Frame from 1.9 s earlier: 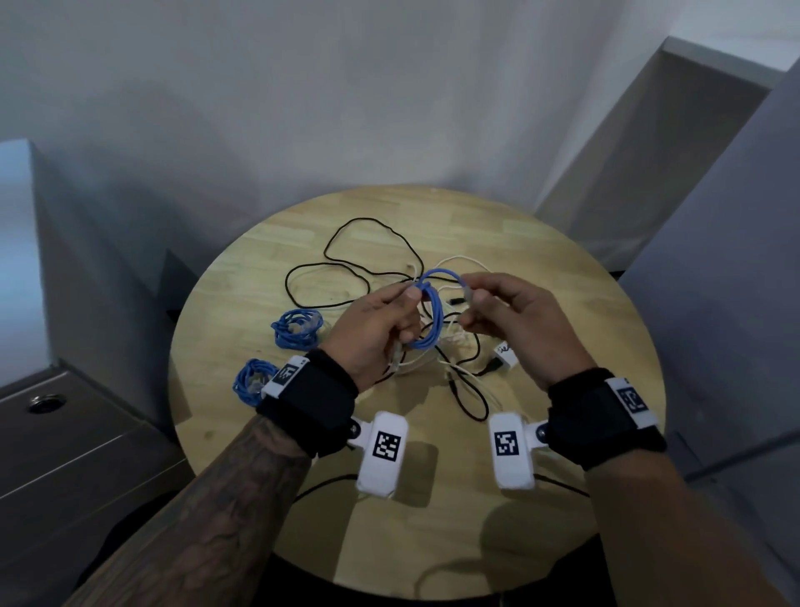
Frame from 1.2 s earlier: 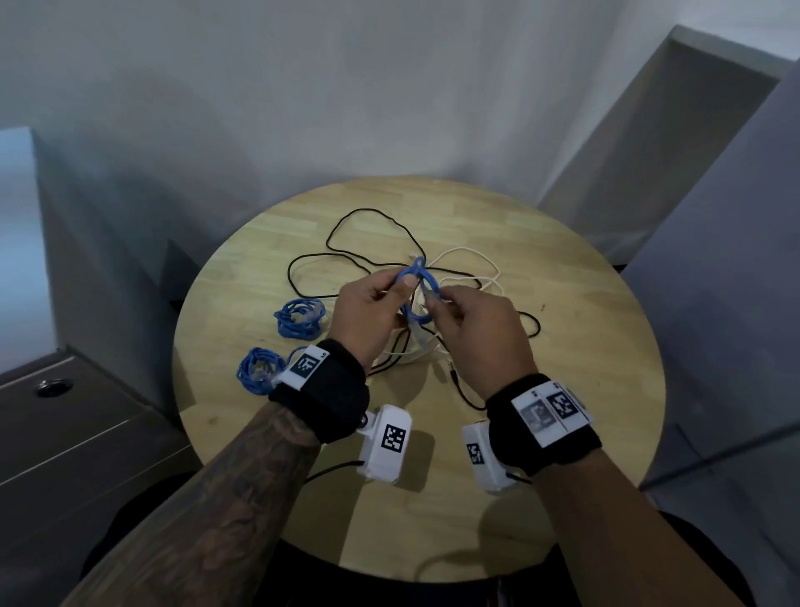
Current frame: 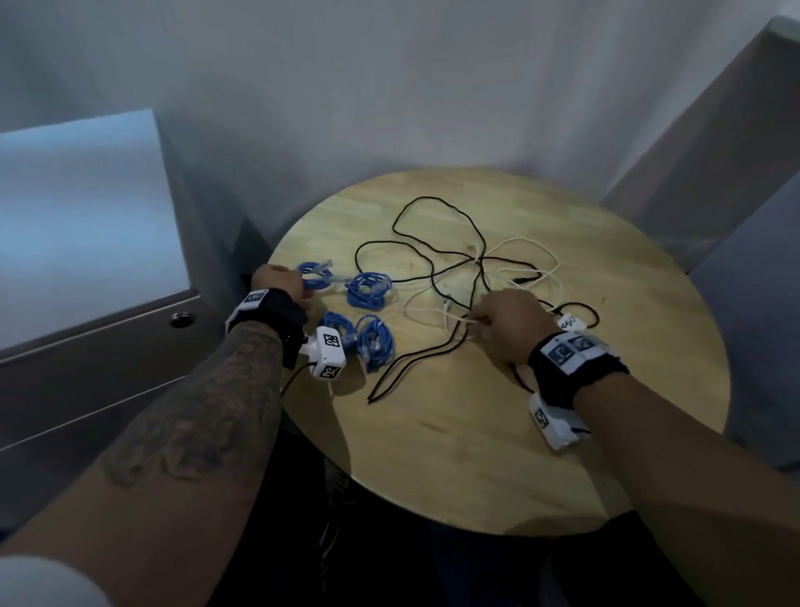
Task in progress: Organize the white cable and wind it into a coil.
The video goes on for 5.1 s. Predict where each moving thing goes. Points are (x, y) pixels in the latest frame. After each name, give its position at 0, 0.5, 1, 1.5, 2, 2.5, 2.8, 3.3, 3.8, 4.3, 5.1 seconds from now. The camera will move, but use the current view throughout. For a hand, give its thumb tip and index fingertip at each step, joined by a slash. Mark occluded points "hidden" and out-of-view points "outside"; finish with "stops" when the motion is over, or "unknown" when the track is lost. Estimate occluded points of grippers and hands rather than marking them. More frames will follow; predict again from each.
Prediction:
blue network cable: (315, 275) (323, 280) (332, 286) stops
white USB cable: (481, 285) (495, 247) (515, 248) (528, 270) (535, 248) (546, 205) (499, 281) (498, 277) (529, 286) (504, 263) (474, 255)
left hand: (296, 274)/(297, 273) (395, 242)/(396, 244) (444, 327)/(445, 328) (492, 248)/(503, 250) (498, 230)/(503, 252) (455, 193)/(465, 179) (449, 168)/(465, 154) (453, 216)/(465, 209) (520, 233)/(545, 232) (454, 204)/(469, 205) (436, 191)/(449, 188)
right hand: (469, 324)/(471, 325) (576, 206)/(561, 210) (619, 214)/(606, 220) (571, 217)/(584, 186) (548, 213)/(540, 208) (573, 205)/(563, 213) (538, 252)/(526, 255) (514, 286)/(513, 302) (552, 233)/(538, 236) (520, 263)/(511, 272) (497, 294)/(494, 307)

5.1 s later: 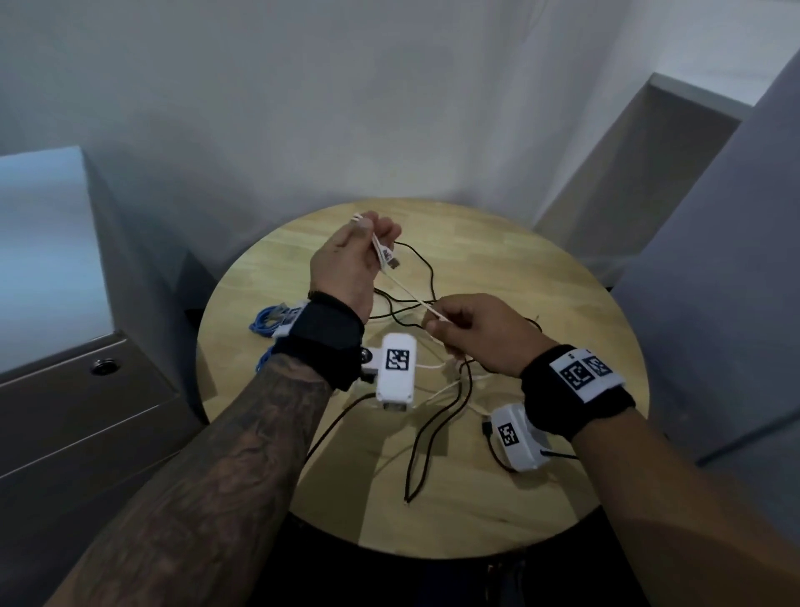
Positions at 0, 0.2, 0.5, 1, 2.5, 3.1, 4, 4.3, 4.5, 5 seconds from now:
white USB cable: (402, 285) (436, 275) (440, 276) (403, 281) (439, 291) (430, 300) (435, 309) (437, 314) (440, 313) (439, 326)
left hand: (368, 226)/(380, 223) (424, 260)/(432, 284) (431, 259)/(444, 275) (390, 258)/(403, 272) (429, 259)/(442, 283) (416, 275)/(420, 282) (417, 292)/(422, 297) (421, 285)/(424, 293) (448, 308)/(443, 292) (436, 301)/(445, 308)
right hand: (430, 320)/(429, 332) (443, 277)/(434, 281) (458, 264)/(445, 261) (433, 317)/(434, 334) (447, 294)/(439, 303) (463, 289)/(447, 294) (423, 300)/(429, 294) (435, 287)/(440, 298) (449, 279)/(456, 302) (456, 287)/(452, 289)

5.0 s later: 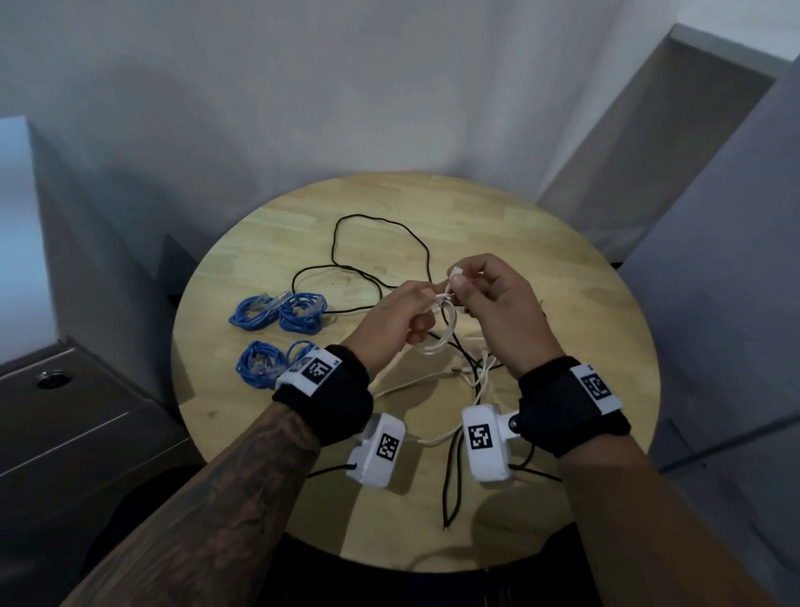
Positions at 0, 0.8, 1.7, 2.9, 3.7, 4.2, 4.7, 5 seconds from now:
white USB cable: (436, 323) (428, 309) (395, 320) (364, 341) stops
white USB cable: (450, 388) (450, 388) (450, 388) (499, 349) (477, 315) (540, 336) (437, 300) (452, 280)
left hand: (432, 293)/(442, 301) (420, 287)/(430, 288) (393, 297)/(399, 299) (452, 325)/(451, 318) (423, 284)/(432, 271) (438, 331)/(440, 330) (436, 299)/(433, 297) (428, 281)/(426, 270)
right hand: (455, 279)/(450, 280) (440, 288)/(435, 287) (441, 288)/(441, 299) (519, 309)/(501, 316) (498, 288)/(514, 335) (460, 325)/(443, 309) (442, 314)/(445, 317) (464, 267)/(465, 224)

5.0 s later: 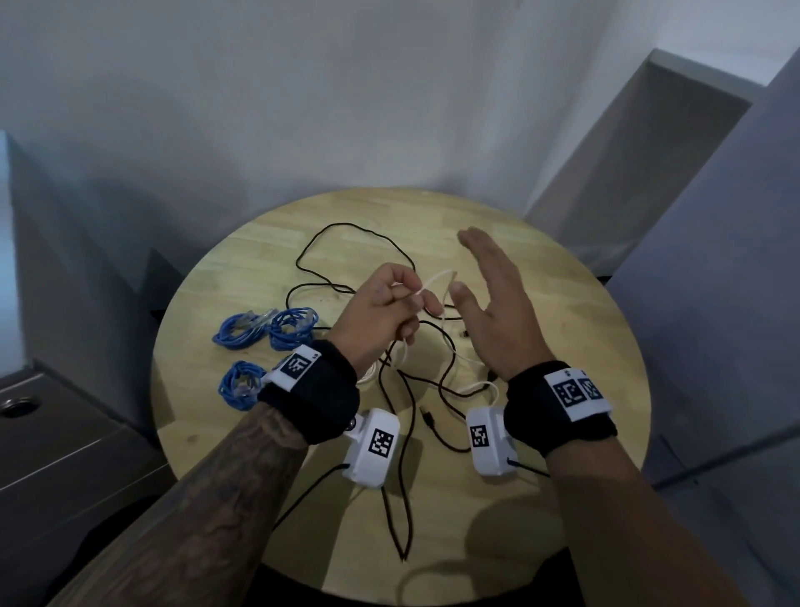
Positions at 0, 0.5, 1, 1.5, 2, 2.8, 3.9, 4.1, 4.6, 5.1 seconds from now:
white USB cable: (440, 300) (464, 279) (386, 344) (407, 288) (362, 302) (353, 309) (383, 275) (384, 264) (353, 311) (383, 286)
black cable with white charger: (448, 382) (448, 382) (448, 382) (448, 382) (448, 382) (448, 382) (448, 382) (446, 325) (443, 373) (443, 373)
left hand: (416, 299)/(415, 289) (416, 307)/(418, 337) (361, 273)/(374, 268) (393, 288)/(406, 296) (352, 267)/(368, 269) (328, 265)/(339, 258) (320, 255)/(334, 265) (311, 249)/(324, 260) (324, 245)/(341, 245) (371, 270)/(370, 300)
right hand: (453, 285)/(453, 243) (518, 255)/(511, 254) (397, 352)/(383, 346) (427, 298)/(416, 283) (398, 314)/(392, 321) (395, 333)/(388, 343) (437, 340)/(446, 340) (452, 310)/(449, 280) (400, 348)/(393, 356) (432, 284)/(426, 282)

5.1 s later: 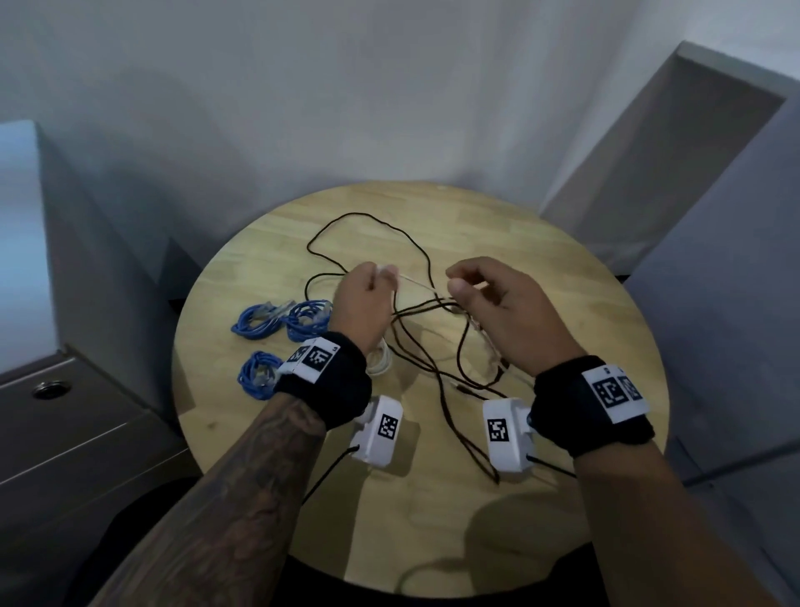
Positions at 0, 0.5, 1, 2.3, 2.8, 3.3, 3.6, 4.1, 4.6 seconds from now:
white USB cable: (406, 280) (413, 276) (426, 297) (430, 296) (414, 296) (439, 322) (449, 312) (450, 314) (447, 323)
left hand: (391, 265)/(389, 294) (399, 255)/(407, 279) (408, 270)/(417, 274) (431, 281)/(445, 296) (397, 271)/(409, 276) (429, 292)/(435, 297) (429, 288)/(430, 294) (436, 290)/(439, 284) (452, 306)/(445, 313)
right hand: (453, 280)/(447, 278) (446, 280)/(434, 282) (435, 295)/(418, 302) (439, 292)/(429, 285) (443, 304)/(432, 303) (451, 297)/(439, 284) (435, 289)/(440, 286) (450, 285)/(446, 286) (459, 291)/(455, 292)

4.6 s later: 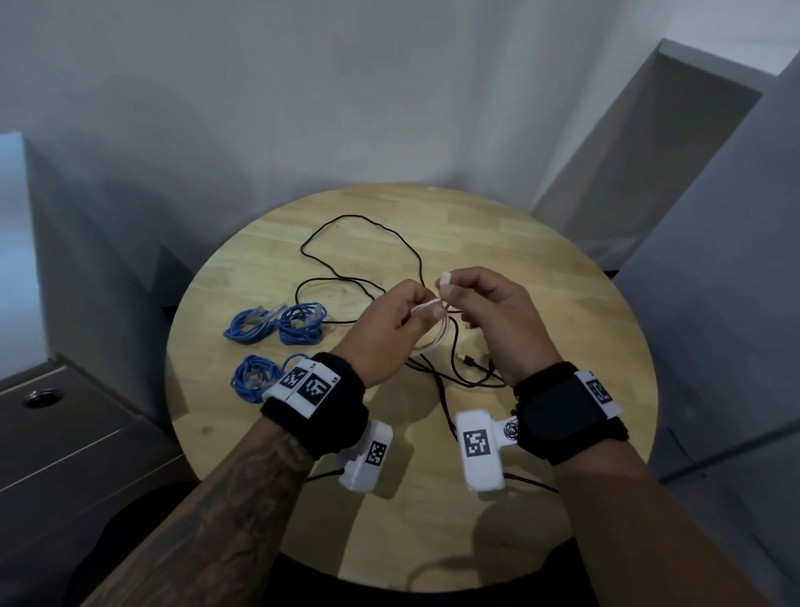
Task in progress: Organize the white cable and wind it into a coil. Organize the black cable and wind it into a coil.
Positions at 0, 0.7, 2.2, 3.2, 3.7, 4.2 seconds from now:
white USB cable: (431, 320) (427, 308) (350, 423) (363, 435) (369, 442) (369, 442)
black cable with white charger: (469, 365) (469, 365) (471, 362) (569, 371) (496, 335) (452, 347)
left hand: (439, 304)/(433, 311) (414, 290)/(426, 293) (349, 377)/(359, 382) (443, 222)/(437, 222) (436, 295)/(443, 297) (424, 262)/(444, 280)
right hand: (446, 289)/(441, 290) (451, 286)/(451, 279) (502, 303)/(509, 305) (548, 264)/(546, 206) (500, 264)/(495, 269) (474, 271)/(464, 279)

